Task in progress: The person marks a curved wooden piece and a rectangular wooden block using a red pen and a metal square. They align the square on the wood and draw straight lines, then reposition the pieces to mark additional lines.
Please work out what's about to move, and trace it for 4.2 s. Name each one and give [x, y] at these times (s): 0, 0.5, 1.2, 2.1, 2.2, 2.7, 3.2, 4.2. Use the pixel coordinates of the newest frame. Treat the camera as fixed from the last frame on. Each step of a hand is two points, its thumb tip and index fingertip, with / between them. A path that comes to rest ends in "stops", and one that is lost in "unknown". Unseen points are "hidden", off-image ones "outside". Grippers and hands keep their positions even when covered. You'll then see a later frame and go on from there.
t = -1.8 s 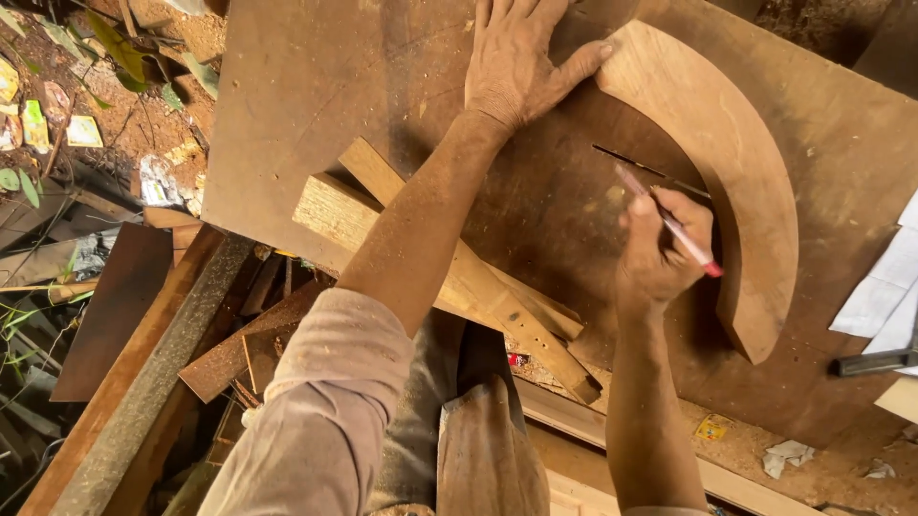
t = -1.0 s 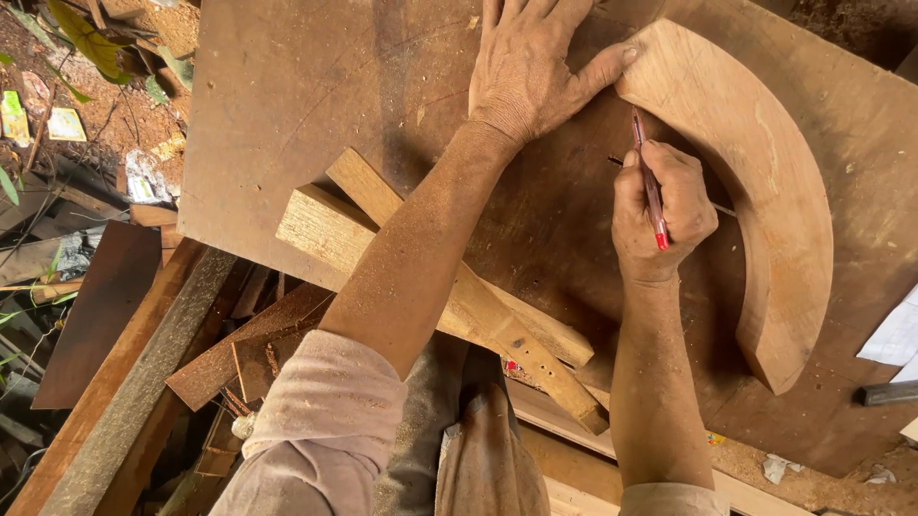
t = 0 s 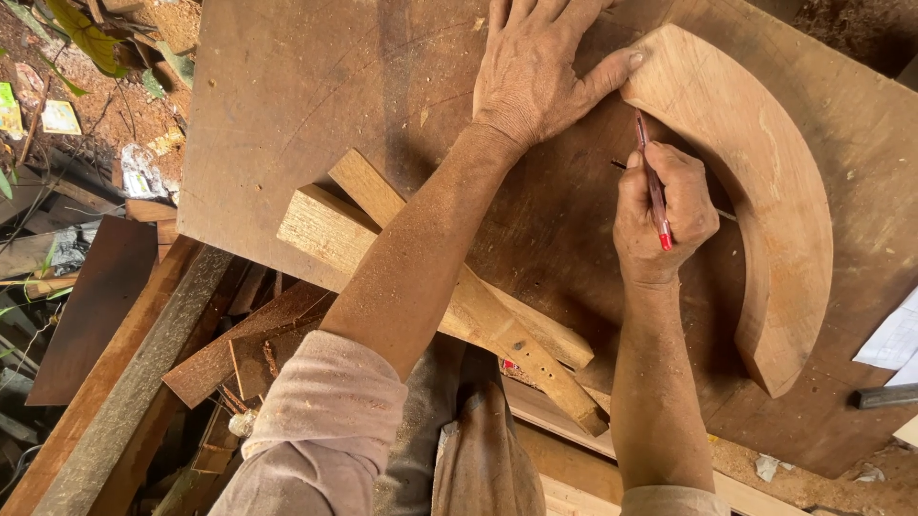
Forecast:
red pen: [653, 182] [652, 179] [686, 191] [793, 10] [786, 19] [777, 23] [780, 13] outside
left hand: [640, 53]/outside [640, 53]/outside [656, 52]/outside [678, 33]/outside stops
right hand: [646, 155]/[647, 150] [645, 154]/[648, 149] [654, 160]/[660, 152] [736, 6]/[732, 20] [727, 19]/[724, 32] [721, 25]/[720, 32] [719, 14]/[720, 22] outside

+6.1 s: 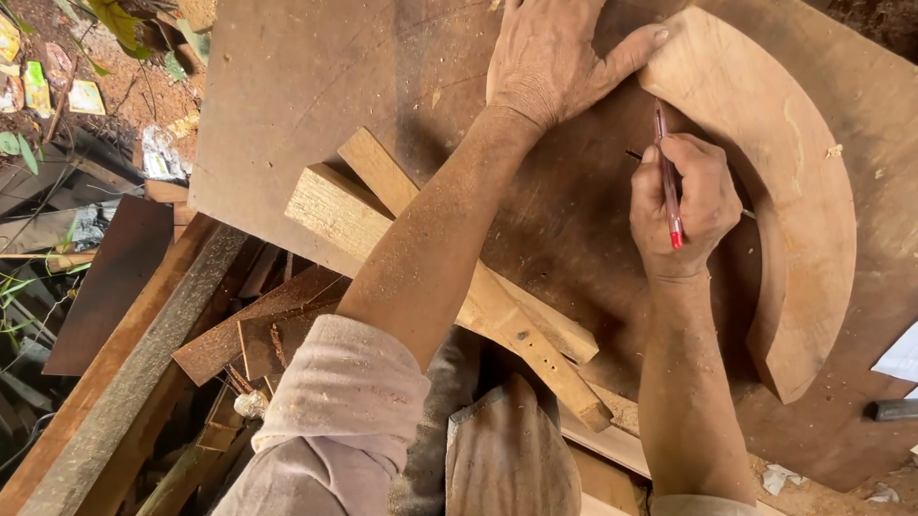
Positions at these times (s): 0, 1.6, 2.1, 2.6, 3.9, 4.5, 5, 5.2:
curved wooden piece: [795, 165] [795, 165] [795, 165] [795, 165] outside [661, 203] [701, 226] [701, 220]
red pen: [668, 178] [668, 173] [667, 172] [677, 177] hidden outside outside outside
metal try square: [898, 410] [898, 410] [898, 410] [898, 410] [898, 410] [898, 410] outside outside

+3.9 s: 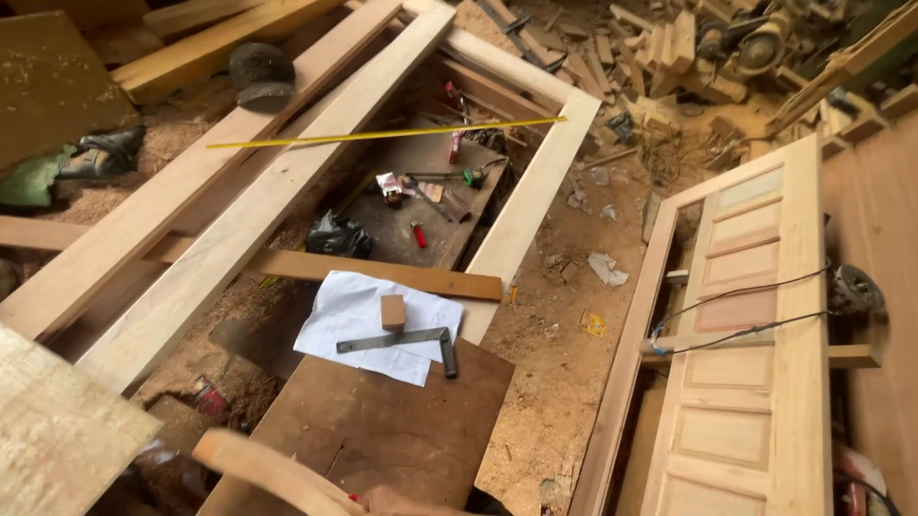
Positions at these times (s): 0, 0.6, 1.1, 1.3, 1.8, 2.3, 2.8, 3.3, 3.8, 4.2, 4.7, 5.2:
curved wooden piece: [287, 480] outside outside outside outside outside outside stops
red pen: hidden [454, 334] [461, 316] [461, 332] [451, 462] [385, 444] [382, 432] [362, 418] [365, 416] [366, 415] [369, 412] [342, 417]
metal try square: [409, 338] [409, 338] [415, 333] [406, 340] [398, 467] [345, 463] [359, 452] [360, 446] stops
left hand: [329, 441]/[304, 432] [321, 509]/[292, 500] [337, 470]/[300, 463] [350, 462]/[311, 452] [416, 494]/[411, 472] [342, 473]/[286, 450] [349, 452]/[324, 432] [347, 449]/[321, 427] [344, 448]/[319, 427] [345, 446]/[320, 425] [336, 444]/[323, 426] [335, 445]/[326, 429]

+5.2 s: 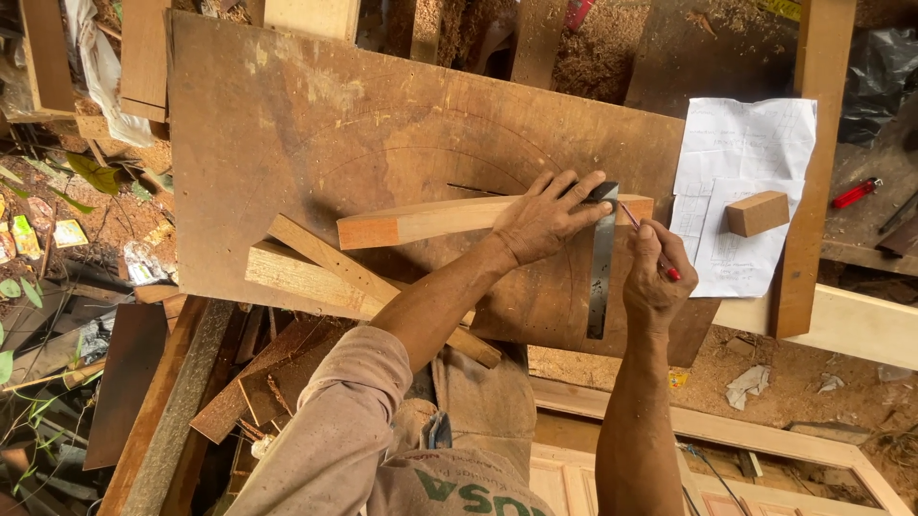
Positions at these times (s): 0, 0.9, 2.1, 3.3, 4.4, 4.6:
curved wooden piece: [489, 214] [490, 214] [486, 215] [487, 198] [506, 193] [510, 193]
red pen: [650, 241] [648, 251] [615, 282] [631, 310] [619, 299] [627, 292]
metal try square: [601, 251] [601, 250] [596, 251] [653, 264] [646, 207] [648, 196]
left hand: [583, 217]/[608, 206] [582, 216]/[607, 206] [576, 223]/[607, 197] [547, 209]/[548, 179] [581, 208]/[597, 166] [590, 207]/[599, 165]
right hand: [645, 224]/[641, 219] [641, 232]/[635, 232] [596, 264]/[589, 263] [676, 266]/[653, 251] [628, 274]/[641, 266] [634, 264]/[642, 254]

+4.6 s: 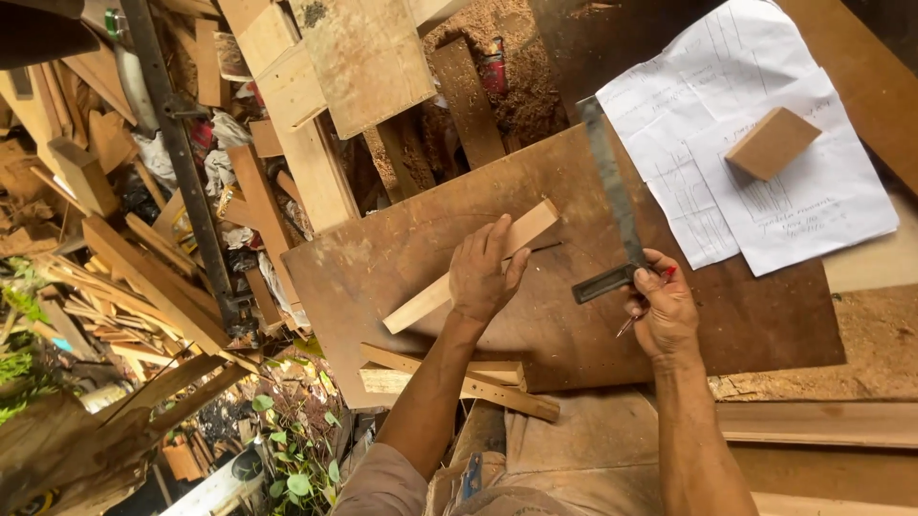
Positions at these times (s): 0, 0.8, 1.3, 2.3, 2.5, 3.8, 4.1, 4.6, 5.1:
curved wooden piece: [470, 268] [471, 264] [471, 263] [464, 269] [464, 271] [463, 274] [467, 272] [464, 276] [452, 273]
red pen: [645, 304] [566, 265] [568, 263] [604, 216] [590, 217] [597, 221] [579, 210] [593, 229] [678, 272]
metal try square: [614, 198] [500, 183] [500, 181] [499, 180] [500, 180] [501, 181] [502, 180] [504, 181] [633, 163]
left hand: [528, 251]/[507, 217] [537, 258]/[534, 224] [538, 256]/[537, 222] [537, 258]/[536, 224] [537, 259]/[536, 225] [540, 259]/[536, 229] [542, 259]/[536, 230] [547, 260]/[542, 229] [487, 269]/[476, 245]
right hand: [637, 271]/[645, 255] [541, 243]/[545, 234] [543, 242]/[544, 235] [598, 193]/[572, 207] [559, 207]/[560, 202] [566, 215]/[563, 217] [550, 201]/[545, 200] [566, 228]/[573, 247] [649, 249]/[658, 243]

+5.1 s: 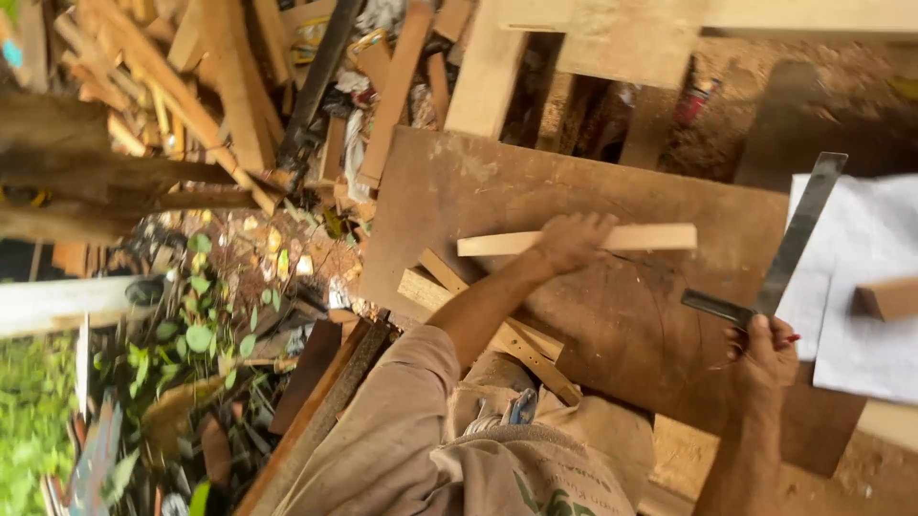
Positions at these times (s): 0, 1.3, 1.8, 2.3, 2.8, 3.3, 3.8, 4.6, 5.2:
curved wooden piece: [574, 239] [557, 244] [574, 259] [592, 259] [600, 261] [605, 262] [598, 260] [596, 261] [584, 256]
red pen: [767, 348] [732, 453] [689, 419] [622, 329] [631, 324] [635, 324] [683, 345] [674, 339] [676, 342]
metal try square: [793, 247] [828, 410] [707, 344] [653, 248] [662, 240] [666, 240] [671, 242] [671, 243] [694, 264]
left hand: [612, 255]/[612, 230] [551, 243]/[542, 202] [604, 291]/[618, 260] [617, 320]/[660, 281] [631, 311]/[656, 285] [637, 314]/[659, 287] [632, 312]/[655, 287] [630, 311]/[654, 288] [604, 286]/[641, 247]
right hand: [756, 318]/[763, 318] [756, 431]/[760, 434] [680, 398]/[690, 398] [623, 303]/[624, 299] [634, 295]/[634, 294] [638, 297]/[637, 296] [713, 338]/[677, 322] [686, 321]/[669, 317] [672, 327]/[674, 320]

